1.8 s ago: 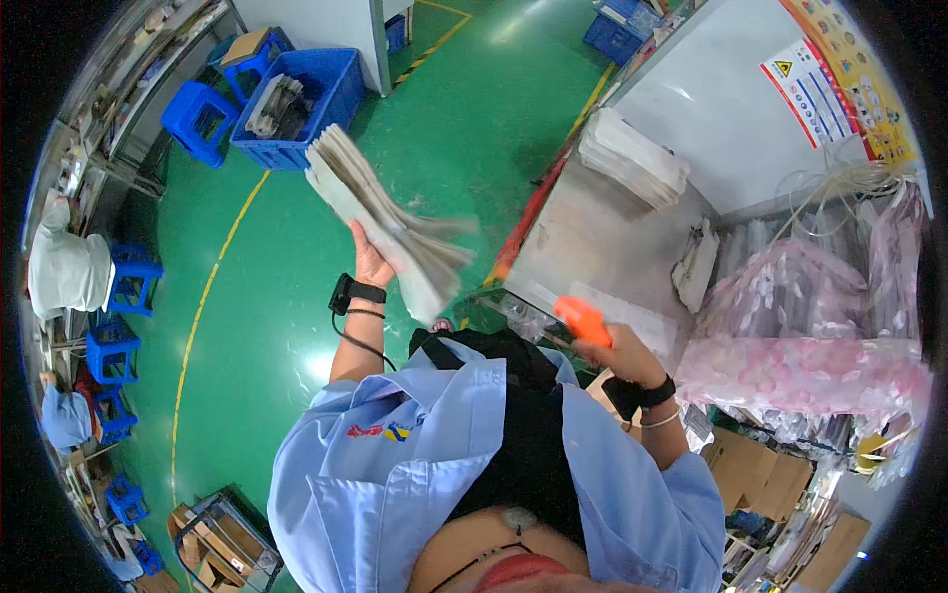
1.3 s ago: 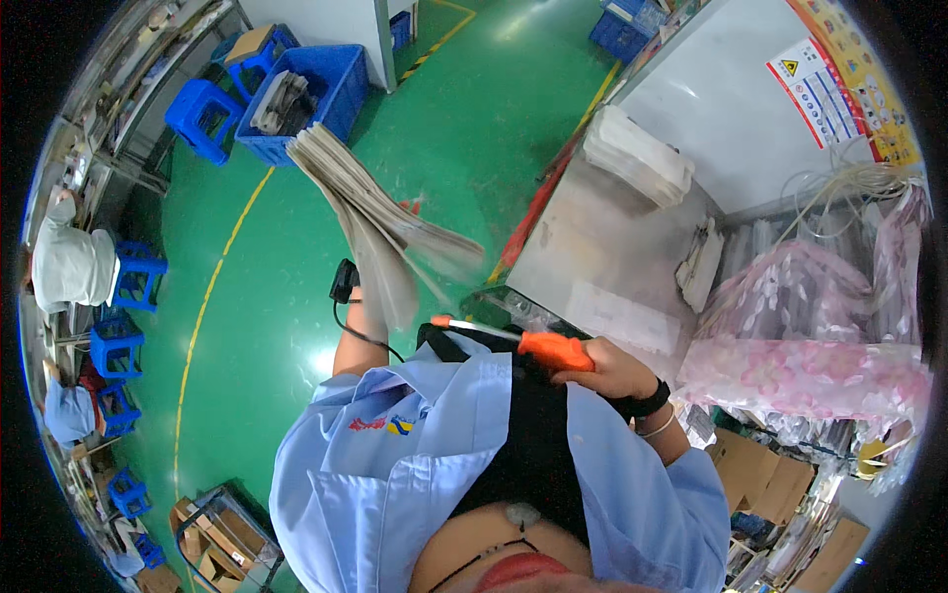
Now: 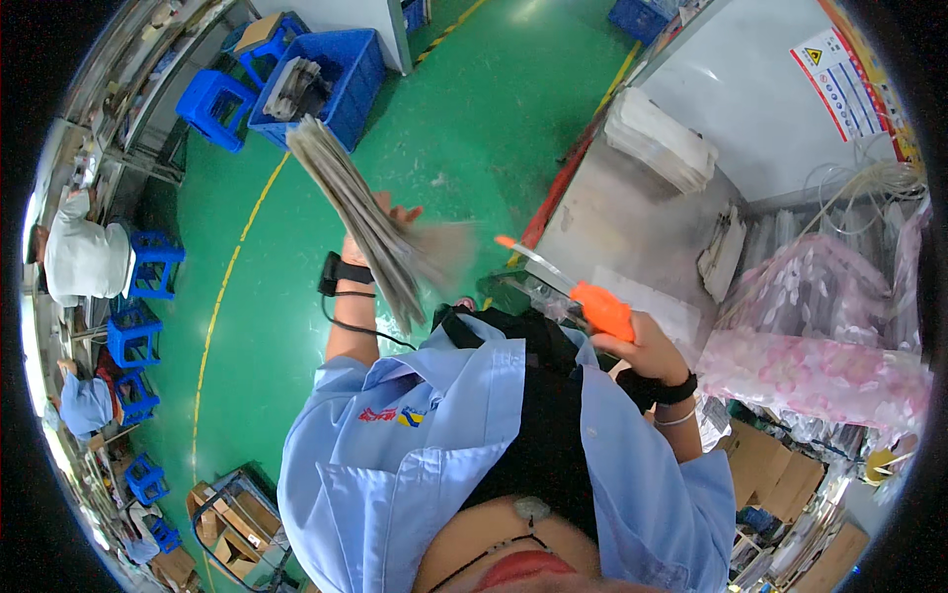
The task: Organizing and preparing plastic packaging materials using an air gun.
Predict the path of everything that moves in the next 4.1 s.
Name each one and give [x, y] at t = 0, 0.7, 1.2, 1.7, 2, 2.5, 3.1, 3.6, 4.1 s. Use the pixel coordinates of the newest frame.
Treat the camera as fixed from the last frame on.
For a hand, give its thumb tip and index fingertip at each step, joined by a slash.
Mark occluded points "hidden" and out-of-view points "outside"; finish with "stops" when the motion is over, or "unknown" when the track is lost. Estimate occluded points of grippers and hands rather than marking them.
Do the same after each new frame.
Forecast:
orange air blow gun: [600, 308] [626, 321] [596, 343] [594, 325] [596, 329] [601, 333] [591, 338] [587, 346] [587, 334]
thick bundle of translucent plastic sheets: [370, 219] [456, 313] [460, 290] [458, 289] [455, 281] [456, 283] [445, 286] stops
left hand: [353, 212]/[373, 204] [453, 309]/[450, 281] [420, 269]/[443, 284] [407, 270]/[437, 278] [414, 273]/[442, 275] [399, 267]/[445, 283] [388, 271]/[436, 268] [385, 276]/[432, 273] [389, 277]/[433, 276]
right hand: [590, 345]/[593, 331] [613, 356]/[615, 340] [601, 372]/[602, 363] [599, 357]/[606, 347] [600, 360]/[609, 353] [604, 362]/[610, 354] [596, 372]/[601, 360] stops

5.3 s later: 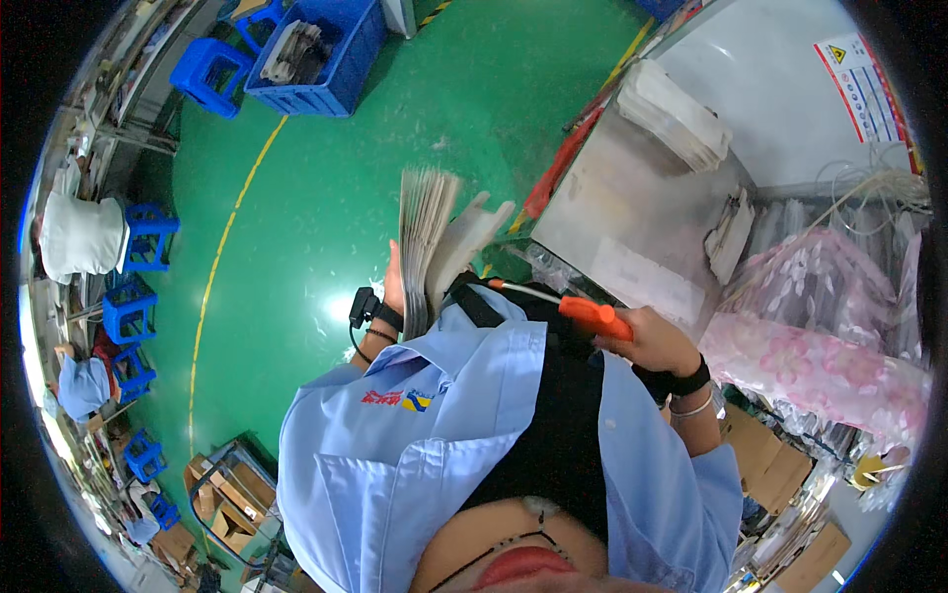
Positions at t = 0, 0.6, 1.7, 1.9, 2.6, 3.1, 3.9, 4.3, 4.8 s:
orange air blow gun: [591, 316] [591, 321] [593, 317] [599, 289] [611, 312] [610, 333] [583, 302] [583, 300] [591, 302]
thick bundle of translucent plastic sheets: [431, 255] [438, 251] [454, 248] [450, 246] [456, 245] [463, 279] [444, 257] stops
left hand: [390, 241]/[431, 236] [393, 242]/[435, 237] [405, 239]/[439, 239] [413, 239]/[435, 239] [406, 239]/[432, 248] [468, 245]/[472, 260] [403, 238]/[445, 242] [411, 242]/[440, 238] [395, 233]/[436, 226]
right hand: [598, 348]/[601, 330] [596, 354]/[597, 337] [601, 344]/[611, 332] [599, 323]/[609, 313] [616, 342]/[618, 332] [612, 362]/[609, 344] [594, 335]/[602, 325] [592, 331]/[601, 319] [599, 339]/[604, 325]

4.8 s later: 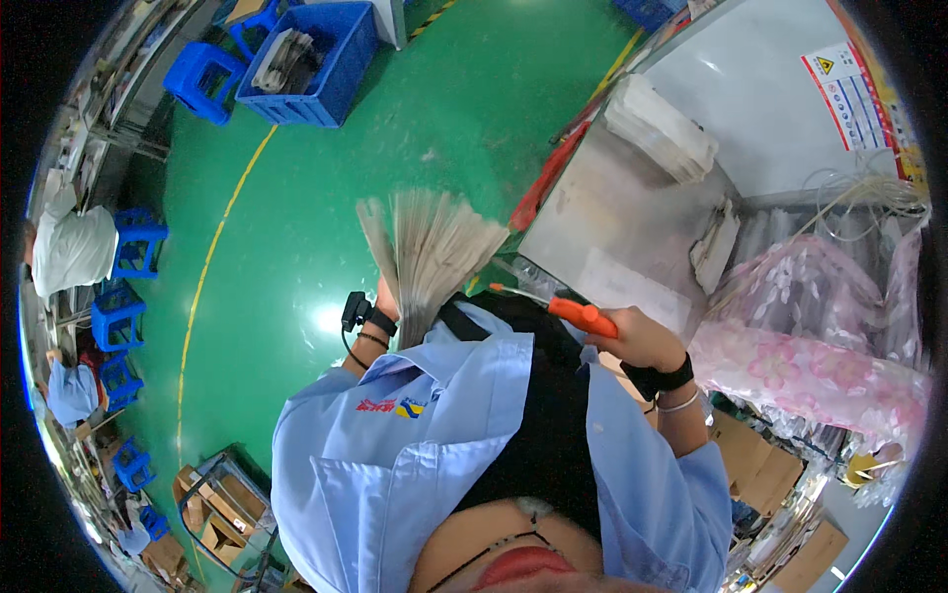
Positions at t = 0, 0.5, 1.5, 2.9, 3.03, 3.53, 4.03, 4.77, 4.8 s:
orange air blow gun: [579, 316] [581, 328] [577, 323] [615, 318] [614, 322] [607, 326] [601, 324] [568, 314] [569, 308]
thick bundle of translucent plastic sheets: [430, 267] [432, 263] [424, 263] [422, 243] [425, 248] [422, 259] [415, 263] [421, 256] [422, 255]
left hand: [385, 246]/[425, 240] [383, 249]/[420, 241] [385, 244]/[424, 238] [426, 264]/[434, 218] [423, 266]/[439, 225] [426, 277]/[444, 234] [435, 289]/[424, 231] [383, 240]/[431, 244] [381, 240]/[432, 244]

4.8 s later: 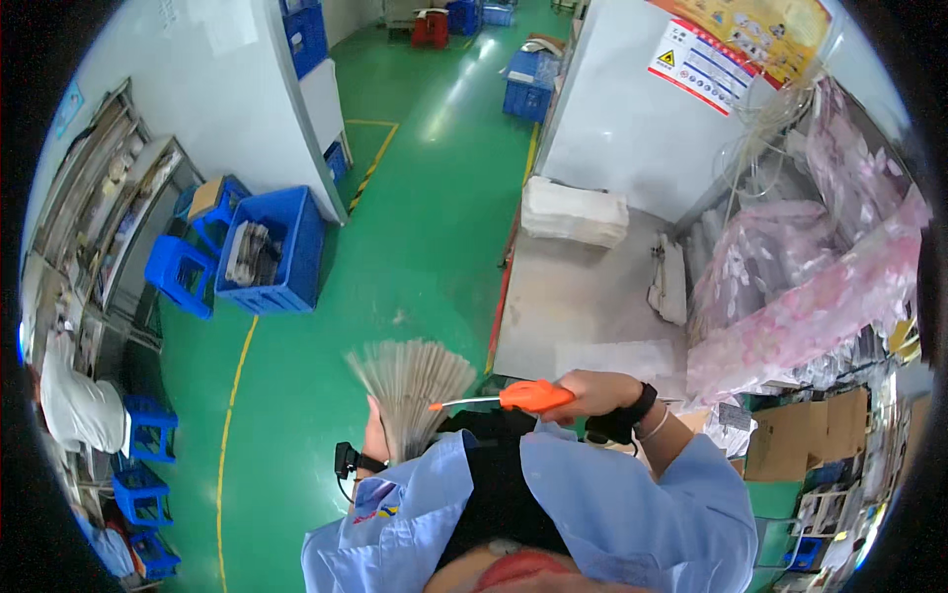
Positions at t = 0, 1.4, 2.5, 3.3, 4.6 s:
orange air blow gun: [533, 396] [611, 352] [587, 343] [594, 315] [586, 315]
thick bundle of translucent plastic sheets: [407, 400] hidden [473, 313] [473, 301] [467, 311]
right hand: [548, 422]/[556, 419] [625, 367]/[631, 367] [600, 363]/[592, 356] [599, 332]/[607, 336] [599, 332]/[596, 331]

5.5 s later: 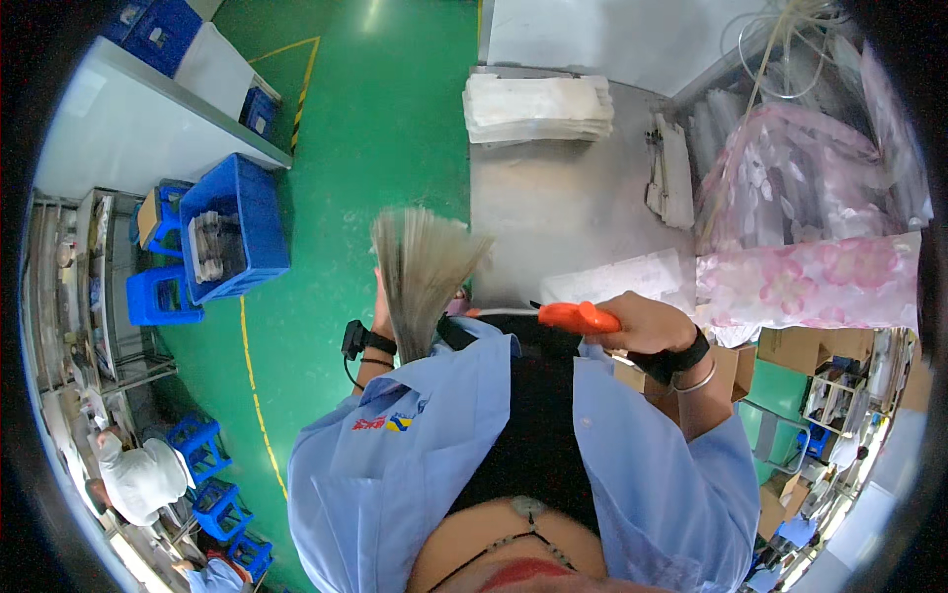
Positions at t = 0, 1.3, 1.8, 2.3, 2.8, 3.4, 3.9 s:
orange air blow gun: [575, 317] [620, 276] [694, 246] [740, 262] [714, 189] [709, 183] [710, 213]
thick bundle of translucent plastic sheets: [421, 282] [440, 276] [513, 127] [554, 105] [539, 103] stops
thin bundle of plastic sheets with dark marks: [670, 172] [670, 172] [670, 172] [670, 172] [665, 164] [655, 165] [606, 192]
left hand: [395, 259]/[437, 250] [423, 251]/[454, 246] [503, 114]/[493, 121] [549, 94]/[536, 65] [658, 192]/[635, 169] [671, 179]/[655, 181] [577, 215]/[568, 191]
right hand: [591, 339]/[593, 328] [606, 327]/[602, 317] [636, 321]/[632, 310] [677, 317]/[672, 315] [677, 205]/[676, 206] [677, 205]/[671, 204] [671, 251]/[659, 256]

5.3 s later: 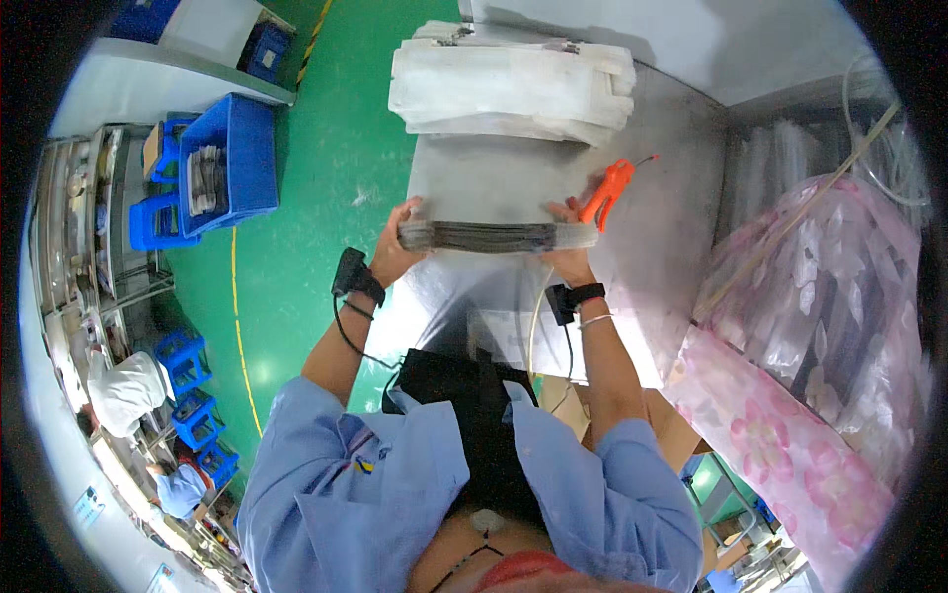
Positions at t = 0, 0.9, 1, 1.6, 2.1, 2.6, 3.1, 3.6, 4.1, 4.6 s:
orange air blow gun: [610, 185] [610, 185] [610, 185] [616, 194] [432, 483] [255, 526] [290, 522] [275, 540] [284, 542] [296, 538]
thin bundle of plastic sheets with dark marks: [496, 236] [509, 234] [508, 232] [480, 242] [318, 418] [313, 427] [312, 423] [315, 418] [333, 408] [329, 406]
left hand: [429, 255]/[420, 203] [479, 242]/[467, 198] [515, 236]/[506, 196] [515, 252]/[487, 230] [308, 407]/[342, 399] [299, 415]/[320, 402] [296, 409]/[320, 403] [295, 406]/[323, 399] [310, 399]/[341, 399] [309, 400]/[340, 397]
right hand: [529, 252]/[551, 208] [548, 251]/[564, 224] [548, 249]/[562, 221] [598, 198]/[620, 192] [517, 388]/[510, 354] [321, 466]/[313, 438] [350, 436]/[355, 425] [367, 493]/[385, 485] [369, 497]/[392, 489] [385, 488]/[409, 483]

